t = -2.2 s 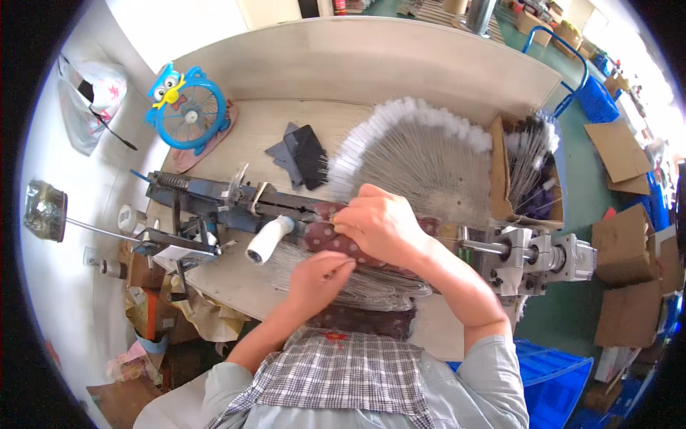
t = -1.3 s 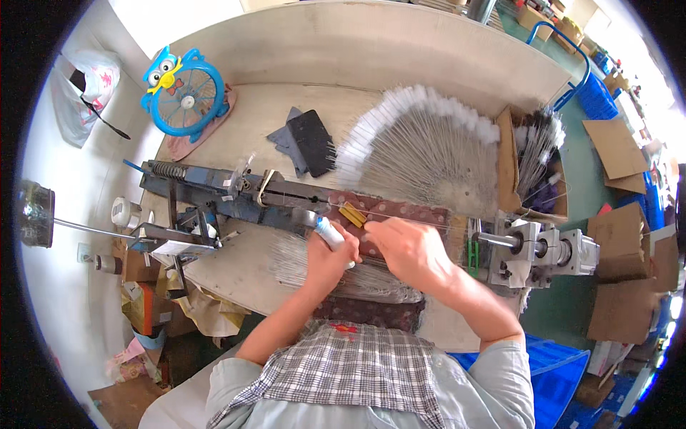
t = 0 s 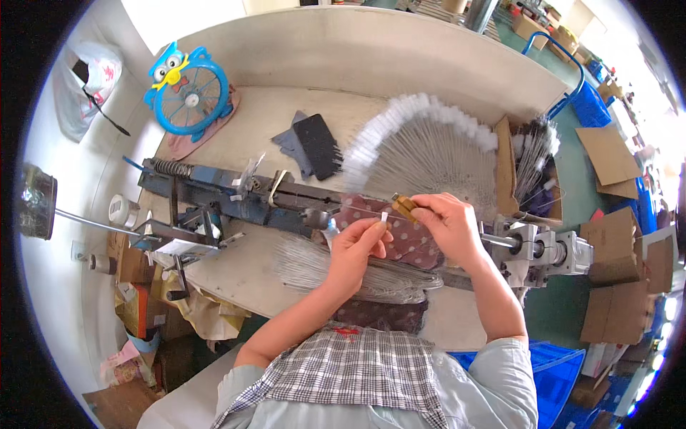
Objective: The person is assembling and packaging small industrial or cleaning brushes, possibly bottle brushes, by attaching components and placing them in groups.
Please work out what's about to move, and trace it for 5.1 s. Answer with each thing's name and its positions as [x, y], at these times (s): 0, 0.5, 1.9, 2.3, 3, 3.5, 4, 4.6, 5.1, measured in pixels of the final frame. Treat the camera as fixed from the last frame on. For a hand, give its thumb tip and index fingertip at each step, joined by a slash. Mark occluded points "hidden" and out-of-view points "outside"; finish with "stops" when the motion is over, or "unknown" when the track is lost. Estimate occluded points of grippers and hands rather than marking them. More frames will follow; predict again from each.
yellow brass bristle clip: [405, 207] [401, 212] [365, 203] [360, 202] [356, 202] [362, 203] [361, 201] [368, 220] [366, 219]
wire-stem brush with white bristles: [394, 217] hidden hidden hidden hidden hidden hidden [397, 215] [416, 222]
tuft of white bristles: [384, 217] [369, 206] [355, 208] [352, 209] [358, 211] [357, 210] [360, 210] [377, 212] [377, 212]
left hand: [378, 228]/[385, 228] [359, 216]/[364, 217] [355, 217]/[356, 212] [355, 217]/[359, 209] [347, 215]/[358, 211] [365, 217]/[364, 208] [328, 212]/[359, 202] [335, 227]/[355, 219] [161, 278]/[171, 278]
right hand: [417, 213]/[415, 201] [411, 217]/[409, 208] [376, 225]/[373, 209] [374, 225]/[369, 208] [372, 225]/[373, 202] [383, 225]/[382, 209] [384, 221]/[386, 204] [408, 234]/[408, 224] [417, 279]/[417, 273]

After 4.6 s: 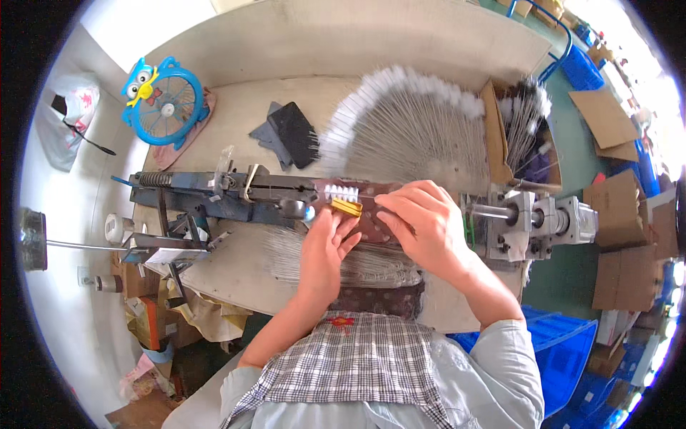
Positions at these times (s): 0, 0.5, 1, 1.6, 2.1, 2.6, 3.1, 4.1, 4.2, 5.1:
white-wrapped clamp lever: [308, 216] [308, 216] [308, 216] [275, 223] [274, 225] [274, 225] [274, 225] [314, 225] stops
yellow brass bristle clip: [346, 206] [344, 205] [344, 205] [344, 205] [344, 205] [344, 205] [344, 205] [344, 205] [339, 204] [360, 215]
wire-stem brush with white bristles: [370, 197] [389, 203] [389, 203] [389, 203] [401, 228] [420, 99] hidden hidden hidden hidden
wire-stem brush with white bristles: hidden hidden hidden hidden hidden [409, 150] [420, 200] [388, 198] stops
tuft of white bristles: [341, 193] [341, 193] [341, 193] [341, 193] [341, 241] hidden hidden hidden hidden hidden
left hand: [314, 216]/[336, 206] [162, 287]/[172, 285] [258, 255]/[267, 246] [265, 202]/[289, 218] [365, 292]/[380, 300] [426, 192]/[426, 186] [338, 252]/[338, 247] [339, 233]/[331, 228] [333, 233]/[326, 231] [237, 244]/[241, 245]
right hand: [388, 217]/[387, 206] [409, 262]/[409, 255] [418, 249]/[419, 243] [416, 249]/[415, 243] [507, 233]/[499, 219] [460, 196]/[460, 188] [338, 205]/[344, 199] [354, 226]/[348, 211] [345, 213]/[341, 198] [383, 218]/[373, 205]

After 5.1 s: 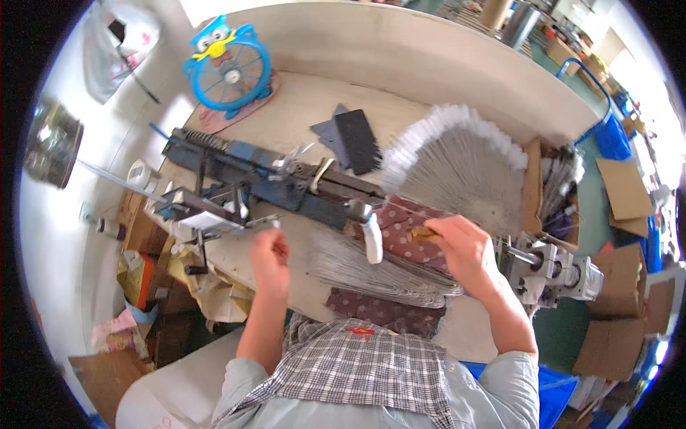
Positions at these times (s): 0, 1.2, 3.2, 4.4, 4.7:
yellow brass bristle clip: [422, 232] [411, 210] [402, 201] [404, 199] [401, 204]
tuft of white bristles: [275, 224] [404, 208] [401, 208] [409, 209] [406, 212]
left hand: [274, 231]/[277, 233] [391, 213]/[401, 222] [398, 215]/[400, 210] [389, 211]/[400, 209] [357, 208]/[393, 205]
right hand: [436, 239]/[432, 225] [415, 209]/[414, 205] [415, 225]/[415, 208] [415, 225]/[421, 201] [424, 230]/[426, 221]

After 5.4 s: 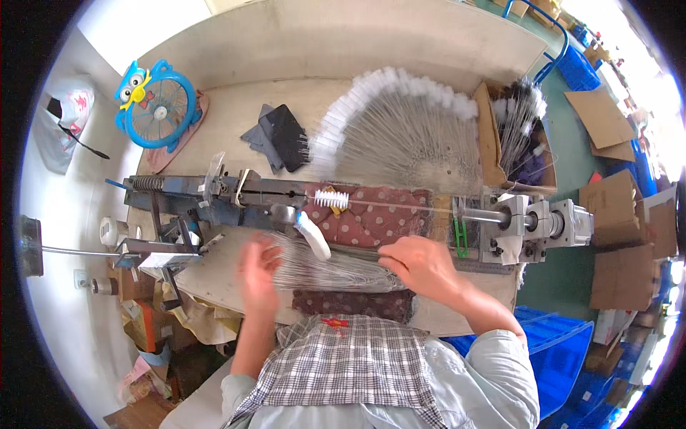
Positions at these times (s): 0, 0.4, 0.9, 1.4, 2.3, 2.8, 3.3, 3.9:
white-wrapped clamp lever: [312, 235] [312, 235] [312, 235] [261, 235] [255, 230] [255, 230] [326, 233] [299, 227]
black crank handle: [173, 302] [157, 294] [170, 306] stops
wire-stem brush with white bristles: hidden hidden hidden hidden [408, 137] [414, 206] [408, 207] [392, 203]
left hand: [249, 245]/[258, 233] [148, 293]/[160, 289] [252, 255]/[260, 245] [242, 216]/[271, 236] [409, 182]/[415, 167] [317, 251]/[319, 245] [323, 230]/[318, 247] [327, 235]/[318, 228]
right hand: [387, 262]/[384, 251] [394, 260]/[396, 258] [399, 248]/[401, 242] [408, 260]/[401, 250] [453, 204]/[451, 197] [327, 203]/[327, 198] [321, 202]/[323, 196] [330, 209]/[326, 188]

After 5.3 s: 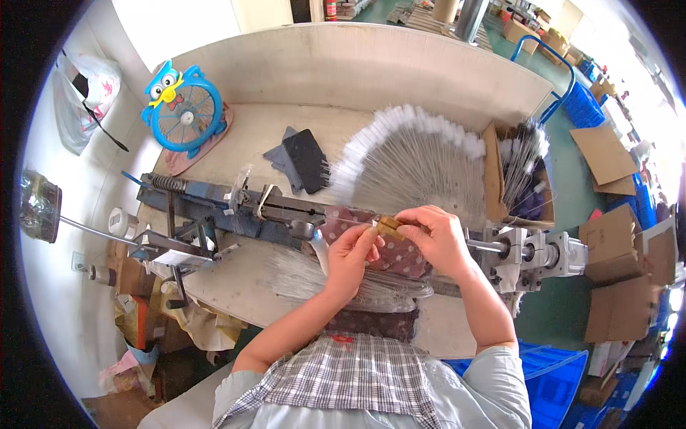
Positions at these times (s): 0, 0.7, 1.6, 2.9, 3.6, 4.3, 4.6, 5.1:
yellow brass bristle clip: [389, 226] [357, 217] [347, 210] [345, 212] [347, 211] [345, 211] [346, 212] [351, 215]
wire-stem brush with white bristles: [364, 223] hidden hidden hidden hidden hidden hidden [376, 230]
tuft of white bristles: [374, 224] [344, 218] [338, 218] [340, 220] [340, 218] [343, 220] stops
left hand: [370, 231]/[377, 233] [343, 225]/[351, 230] [340, 224]/[346, 221] [348, 229]/[348, 220] [341, 227]/[344, 222] [339, 226]/[345, 219] [343, 226]/[347, 220] [313, 224]/[343, 216]
right hand: [402, 231]/[401, 219] [358, 218]/[361, 212] [356, 233]/[349, 216] [365, 238]/[361, 220] [359, 233]/[354, 218] [357, 233]/[354, 216] [362, 234]/[358, 216] [381, 237]/[381, 228]

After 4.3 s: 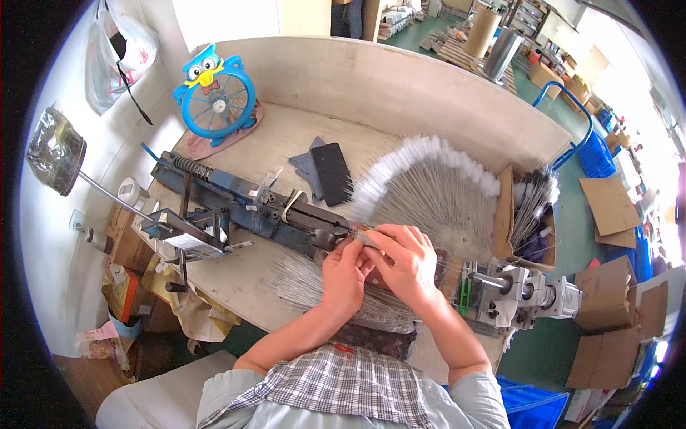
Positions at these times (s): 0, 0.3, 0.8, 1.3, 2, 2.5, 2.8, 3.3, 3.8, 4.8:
white-wrapped clamp lever: hidden hidden hidden [346, 268] [346, 268] [350, 270] [350, 264] [335, 256] [310, 247] [310, 247]
wire-stem brush with white bristles: hidden hidden [399, 251] [428, 265] [428, 265] [428, 265] [428, 265] [428, 265] [428, 265] hidden
tuft of white bristles: [363, 237] [366, 238] [368, 239] [378, 242] [378, 242] [378, 242] [378, 242] [378, 242] [378, 242] hidden
left hand: [355, 241]/[362, 236] [360, 243]/[364, 237] [332, 236]/[361, 233] [328, 267]/[332, 253] [176, 270]/[187, 275] [327, 268]/[326, 259] [369, 267]/[363, 271] [321, 261]/[348, 291] [288, 266]/[335, 272] [426, 284]/[437, 272]
right hand: [373, 251]/[374, 235] [378, 253]/[378, 236] [394, 259]/[396, 250] [405, 300]/[408, 291] [396, 309]/[399, 304] [396, 300]/[394, 294] [394, 297]/[392, 290] [398, 302]/[399, 297] [397, 301]/[396, 298] [409, 307]/[407, 303]

